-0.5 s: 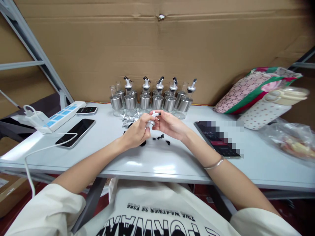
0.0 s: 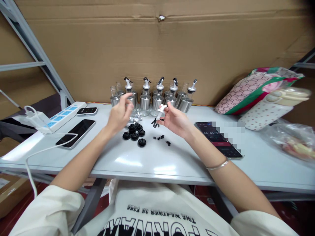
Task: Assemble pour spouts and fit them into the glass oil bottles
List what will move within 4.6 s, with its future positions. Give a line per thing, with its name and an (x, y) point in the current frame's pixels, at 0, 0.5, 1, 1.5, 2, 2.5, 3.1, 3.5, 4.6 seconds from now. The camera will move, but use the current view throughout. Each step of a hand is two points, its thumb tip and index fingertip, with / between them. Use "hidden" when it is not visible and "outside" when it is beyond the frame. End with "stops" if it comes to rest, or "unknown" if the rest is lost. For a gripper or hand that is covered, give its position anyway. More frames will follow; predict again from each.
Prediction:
black round stopper: hidden hidden hidden hidden hidden hidden hidden (133, 124) (152, 127)
left hand: (132, 107)/(133, 97) (137, 121)/(138, 121) (139, 123)/(132, 123) (137, 126)/(132, 124) (140, 121)/(133, 124) (140, 121)/(133, 124) (141, 122)/(135, 125) (140, 122)/(134, 124) (152, 131)/(149, 127)

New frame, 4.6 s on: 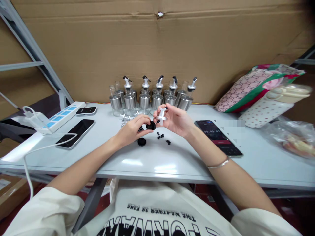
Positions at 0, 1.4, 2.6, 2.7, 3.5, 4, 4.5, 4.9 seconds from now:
silver pour spout: (162, 115) (164, 111) (154, 118) (154, 117) (153, 119) (153, 119) hidden hidden
black round stopper: (152, 126) (150, 124) (151, 123) (151, 122) (149, 126) (149, 125) (147, 121) (148, 123)
left hand: (152, 130)/(149, 126) (149, 128)/(148, 127) (148, 126)/(148, 125) (148, 126)/(149, 122) (148, 130)/(155, 120) (146, 126)/(154, 119) (143, 124)/(151, 115) (146, 127)/(151, 119)
right hand: (163, 102)/(162, 111) (166, 99)/(161, 107) (160, 109)/(155, 112) (160, 109)/(155, 112) (158, 111)/(153, 114) (158, 112)/(152, 114) (152, 120)/(149, 120) (150, 121)/(149, 119)

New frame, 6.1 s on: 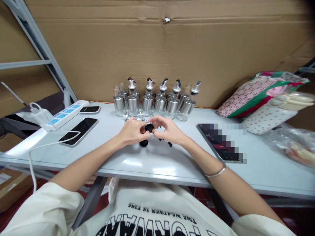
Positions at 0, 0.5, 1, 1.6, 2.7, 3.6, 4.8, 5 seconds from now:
silver pour spout: (149, 124) (149, 124) (149, 124) (150, 118) (149, 117) (147, 123) (152, 126) (152, 125)
left hand: (147, 133)/(142, 134) (147, 133)/(141, 134) (147, 131)/(141, 133) (149, 128)/(147, 124) (149, 128)/(147, 122) (146, 130)/(144, 127) (154, 132)/(153, 125) (153, 130)/(153, 125)
right hand: (154, 132)/(149, 125) (154, 132)/(151, 126) (153, 132)/(152, 126) (150, 130)/(155, 121) (152, 123)/(155, 124) (152, 128)/(150, 129) (158, 118)/(157, 120) (163, 116)/(163, 118)

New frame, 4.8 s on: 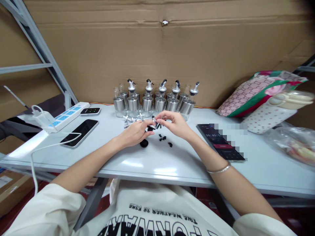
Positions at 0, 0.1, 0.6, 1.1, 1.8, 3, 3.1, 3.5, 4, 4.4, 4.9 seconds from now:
silver pour spout: (152, 127) (152, 126) (151, 128) (150, 128) (148, 126) (148, 123) (148, 122) (148, 125) (149, 125) (162, 114) (176, 115)
small black spout cap: hidden hidden (157, 125) (157, 125) hidden (154, 120) (154, 120) (155, 120) (154, 120) (166, 106) hidden
black round stopper: (149, 129) (148, 129) (146, 132) (146, 131) (144, 130) (143, 128) (143, 127) (144, 130) (146, 131) (159, 119) (173, 119)
black spout lever: hidden hidden (163, 122) (164, 110) (154, 119) (152, 116) (152, 116) (153, 118) (153, 117) (165, 115) (180, 111)
glass oil bottle with steel sleeve: (120, 104) (120, 104) (120, 104) (120, 104) (120, 104) (120, 104) (120, 104) (120, 104) (120, 104) (118, 102) (112, 94)
left hand: (154, 133)/(153, 126) (153, 131)/(153, 126) (149, 133)/(155, 121) (147, 133)/(155, 113) (146, 132)/(152, 115) (144, 130)/(151, 113) (144, 131)/(152, 113) (142, 132)/(152, 116) (147, 131)/(153, 116) (122, 105)/(111, 95) (125, 102)/(116, 98)
right hand: (158, 119)/(157, 121) (163, 116)/(163, 119) (160, 125)/(165, 128) (166, 115)/(167, 117) (157, 123)/(158, 127) (153, 123)/(155, 128) (155, 120)/(153, 128) (156, 124)/(152, 123) (154, 126)/(149, 124) (165, 107)/(164, 113) (176, 101)/(178, 113)

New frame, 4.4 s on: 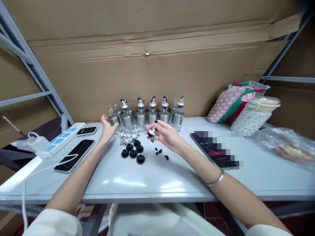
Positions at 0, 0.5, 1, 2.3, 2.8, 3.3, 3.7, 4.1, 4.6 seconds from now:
silver pour spout: (153, 130) (167, 129) (167, 131) (154, 146) (148, 145) (107, 106) (109, 108) (113, 106) (113, 107)
small black spout cap: (156, 122) hidden hidden hidden hidden (104, 101) (106, 103) (110, 102) (110, 103)
black round stopper: (151, 134) (165, 133) (163, 135) (152, 151) (117, 119) (107, 111) (110, 112) (114, 110) (113, 111)
black spout lever: (157, 130) (169, 126) hidden hidden (153, 135) (107, 101) (108, 103) (112, 102) (112, 103)
glass oil bottle with steel sleeve: (114, 120) (107, 114) (156, 162) (158, 165) (149, 160) (108, 124) (113, 123) (116, 121) (116, 122)
left hand: (118, 122)/(107, 114) (120, 120)/(112, 118) (161, 179)/(162, 163) (164, 183)/(165, 166) (159, 177)/(154, 157) (116, 124)/(103, 119) (117, 124)/(109, 119) (117, 126)/(113, 119) (125, 128)/(128, 126)
right hand: (155, 124)/(155, 128) (165, 117)/(168, 127) (165, 118)/(167, 118) (154, 135)/(151, 145) (149, 145)/(136, 141) (167, 113)/(168, 109) (166, 119)/(166, 113) (158, 130)/(154, 127) (144, 146)/(139, 148)

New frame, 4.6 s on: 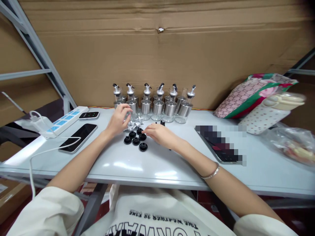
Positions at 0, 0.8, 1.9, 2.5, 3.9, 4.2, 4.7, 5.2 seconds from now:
black round stopper: (142, 137) (143, 136) (151, 129) (147, 130) (145, 140) (145, 140) hidden hidden
silver pour spout: hidden hidden hidden hidden (142, 120) (150, 124) (155, 133) (154, 136)
left hand: (129, 115)/(132, 112) (146, 138)/(147, 135) (151, 136)/(151, 127) (143, 126)/(145, 128) (141, 121)/(140, 122) (149, 127)/(146, 128) (154, 142)/(153, 134) (155, 145)/(148, 140)
right hand: (147, 134)/(142, 135) (151, 134)/(147, 136) (155, 130)/(152, 129) (153, 129)/(152, 132) (153, 129)/(149, 127) (154, 125)/(154, 125) (156, 124)/(156, 130) (159, 138)/(158, 139)

